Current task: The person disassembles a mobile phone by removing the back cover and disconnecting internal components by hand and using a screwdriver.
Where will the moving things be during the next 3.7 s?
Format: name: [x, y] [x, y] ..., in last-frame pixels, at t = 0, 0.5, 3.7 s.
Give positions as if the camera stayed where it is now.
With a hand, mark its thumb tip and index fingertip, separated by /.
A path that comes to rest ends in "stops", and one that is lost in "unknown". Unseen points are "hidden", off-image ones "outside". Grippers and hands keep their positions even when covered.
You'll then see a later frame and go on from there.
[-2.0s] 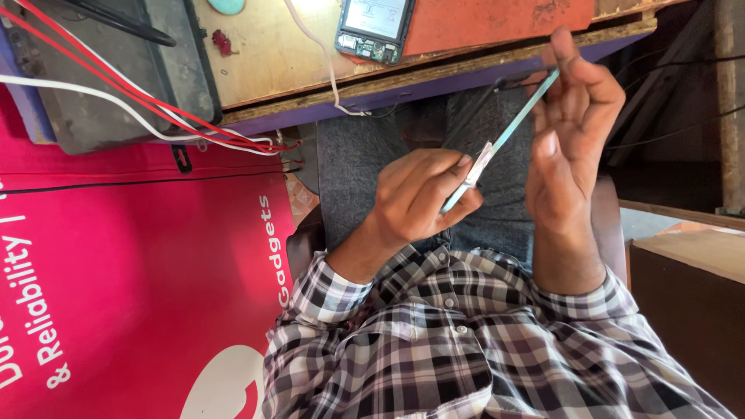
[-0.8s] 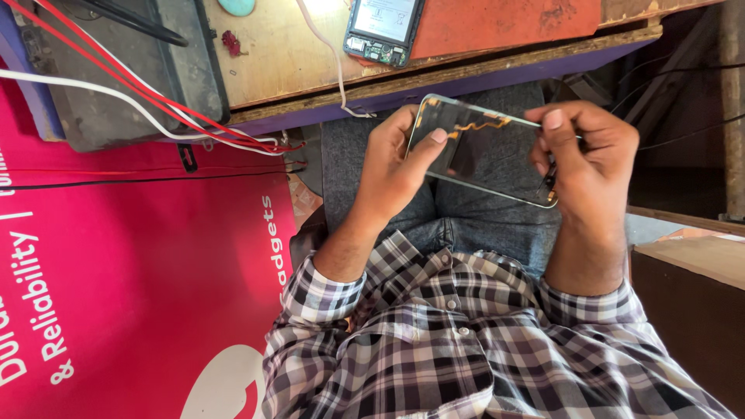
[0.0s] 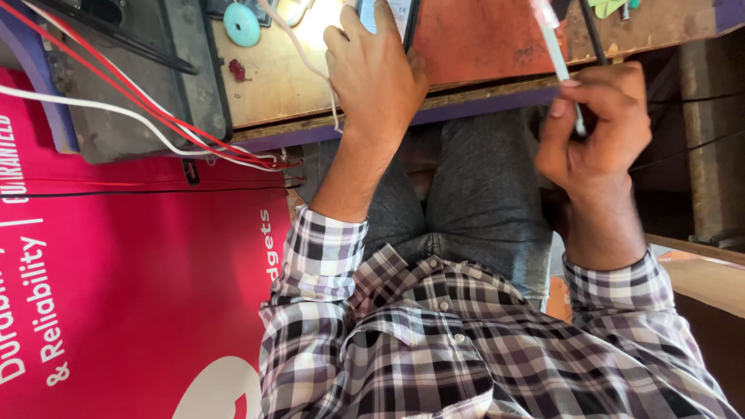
light-blue phone housing frame: [568, 49] outside [516, 4]
opened phone body with battery and circuit board: [390, 16] [440, 0] hidden
left hand: [410, 52]/[373, 2] [383, 1]/outside outside
right hand: [564, 90]/[573, 85] [496, 49]/[506, 47] outside

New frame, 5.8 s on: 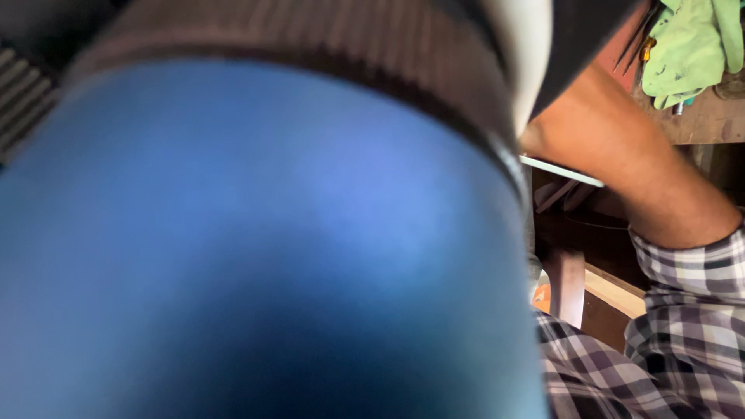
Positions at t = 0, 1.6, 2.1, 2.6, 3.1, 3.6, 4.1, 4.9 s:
light-blue phone housing frame: hidden hidden [548, 173] [537, 167] [529, 157] [524, 163] [521, 169] [521, 169]
opened phone body with battery and circuit board: hidden hidden hidden [497, 99] [513, 87] [512, 91] [525, 85] [516, 89]
right hand: [478, 113]/[473, 46] [503, 112]/[493, 86] [523, 120]/[519, 103] [504, 119]/[501, 103] [500, 127]/[490, 104] [510, 113]/[508, 90] [514, 140]/[515, 120] [508, 126]/[512, 107]

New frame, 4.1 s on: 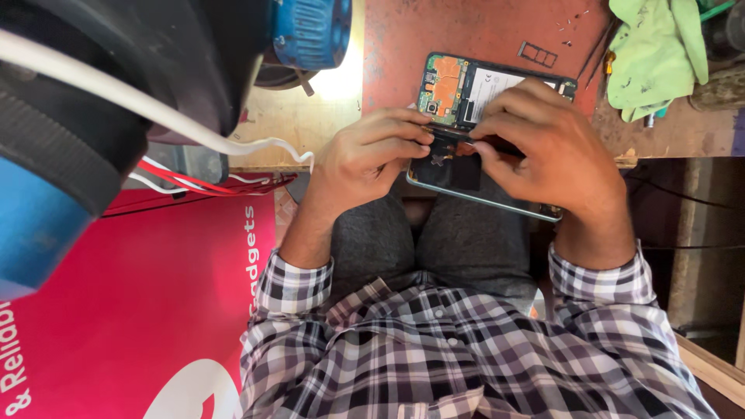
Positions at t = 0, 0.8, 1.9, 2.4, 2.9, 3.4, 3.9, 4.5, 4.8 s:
light-blue phone housing frame: [484, 180] [485, 181] [478, 182] [480, 183] [466, 182] [480, 125] [480, 122] [480, 122] [486, 126]
opened phone body with battery and circuit board: [491, 98] [484, 99] [476, 101] [475, 103] [476, 105] [484, 96] stops
left hand: [408, 153]/[418, 152] [404, 154]/[416, 147] [404, 156]/[415, 145] [402, 157]/[413, 146] [398, 159]/[413, 146] [366, 123]/[368, 86] [309, 74]/[285, 80] [411, 161]/[381, 91] [393, 118]/[406, 102]
right hand: [480, 151]/[480, 132] [475, 137]/[477, 120] [465, 129]/[460, 114] [467, 117]/[460, 103] [465, 140]/[457, 107] [501, 155]/[492, 136] [505, 148]/[499, 135] [501, 155]/[497, 134] [522, 179]/[515, 126]

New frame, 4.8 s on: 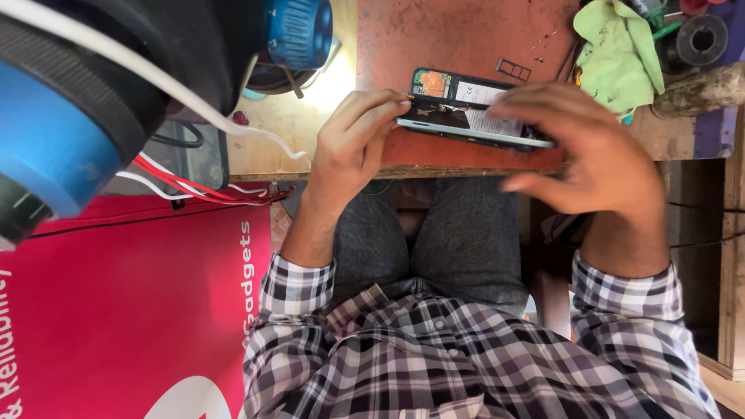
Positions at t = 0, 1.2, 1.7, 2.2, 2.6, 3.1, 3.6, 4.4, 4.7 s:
light-blue phone housing frame: [475, 125] [454, 177] [462, 172] [461, 175] [473, 169] [472, 170] [469, 175] [466, 180] [466, 182]
left hand: [388, 120]/[400, 104] [385, 159]/[391, 155] [385, 165]/[394, 156] [388, 166]/[396, 157] stops
right hand: [509, 171]/[501, 122] [456, 167]/[444, 145] [464, 143]/[458, 132] [445, 152]/[443, 135] [456, 122]/[452, 110] [457, 128]/[450, 114] [453, 135]/[446, 116] [453, 142]/[446, 122] [461, 145]/[455, 124]

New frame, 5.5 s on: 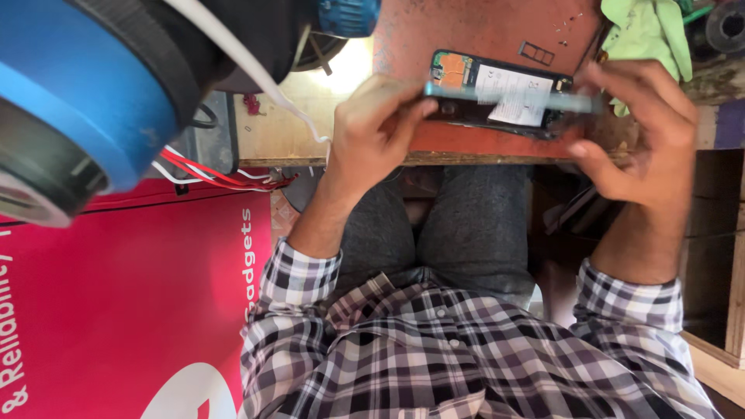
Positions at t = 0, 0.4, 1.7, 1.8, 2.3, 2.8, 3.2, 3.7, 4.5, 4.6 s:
light-blue phone housing frame: [510, 105] [492, 90] [494, 91] [495, 93] [494, 90] [497, 86] [501, 92] [497, 92] [533, 90] [533, 89]
opened phone body with battery and circuit board: [501, 88] [500, 92] [504, 93] [506, 94] [504, 91] [504, 86] [502, 98] [498, 98] [533, 97] [534, 97]
left hand: [427, 103]/[423, 81] [431, 66]/[422, 41] [439, 119]/[455, 68] [437, 118]/[454, 69] [433, 125]/[448, 72] [449, 102]/[454, 49] [442, 94]/[453, 74] [472, 105]/[485, 78] [515, 98]/[517, 83] [513, 98]/[515, 80]
right hand: [567, 140]/[587, 66] [521, 149]/[551, 59] [542, 149]/[563, 64] [541, 149]/[561, 64] [537, 150]/[565, 65] [543, 106]/[531, 82] [529, 105]/[542, 95] [517, 104]/[524, 96] [554, 100]/[566, 93] [557, 104]/[567, 89]

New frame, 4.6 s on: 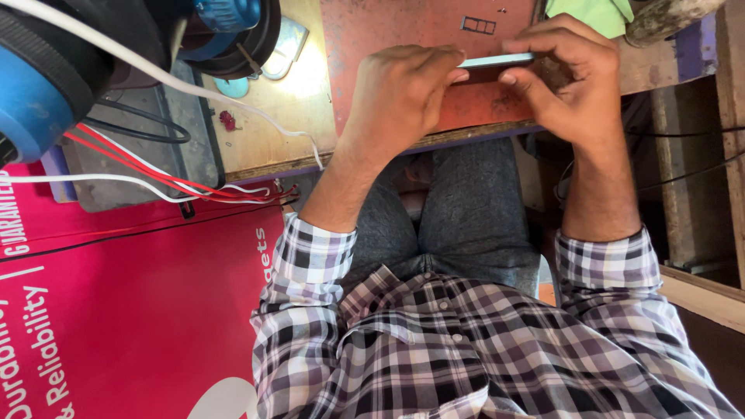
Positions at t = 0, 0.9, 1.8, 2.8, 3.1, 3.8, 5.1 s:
light-blue phone housing frame: [480, 61] [452, 80] [449, 116] [435, 108] [449, 101] [465, 99] [414, 131]
opened phone body with battery and circuit board: [480, 69] [452, 85] [449, 123] [435, 114] [449, 109] [465, 105] [414, 137]
left hand: [459, 73]/[457, 56] [434, 92]/[430, 66] [448, 142]/[435, 84] [409, 116]/[409, 96] [403, 106]/[405, 97] [430, 108]/[430, 96] [395, 142]/[394, 121]
right hand: [509, 71]/[514, 55] [477, 91]/[480, 74] [475, 114]/[483, 96] [461, 112]/[465, 103] [464, 119]/[470, 91] [500, 101]/[509, 96] [451, 150]/[477, 99]

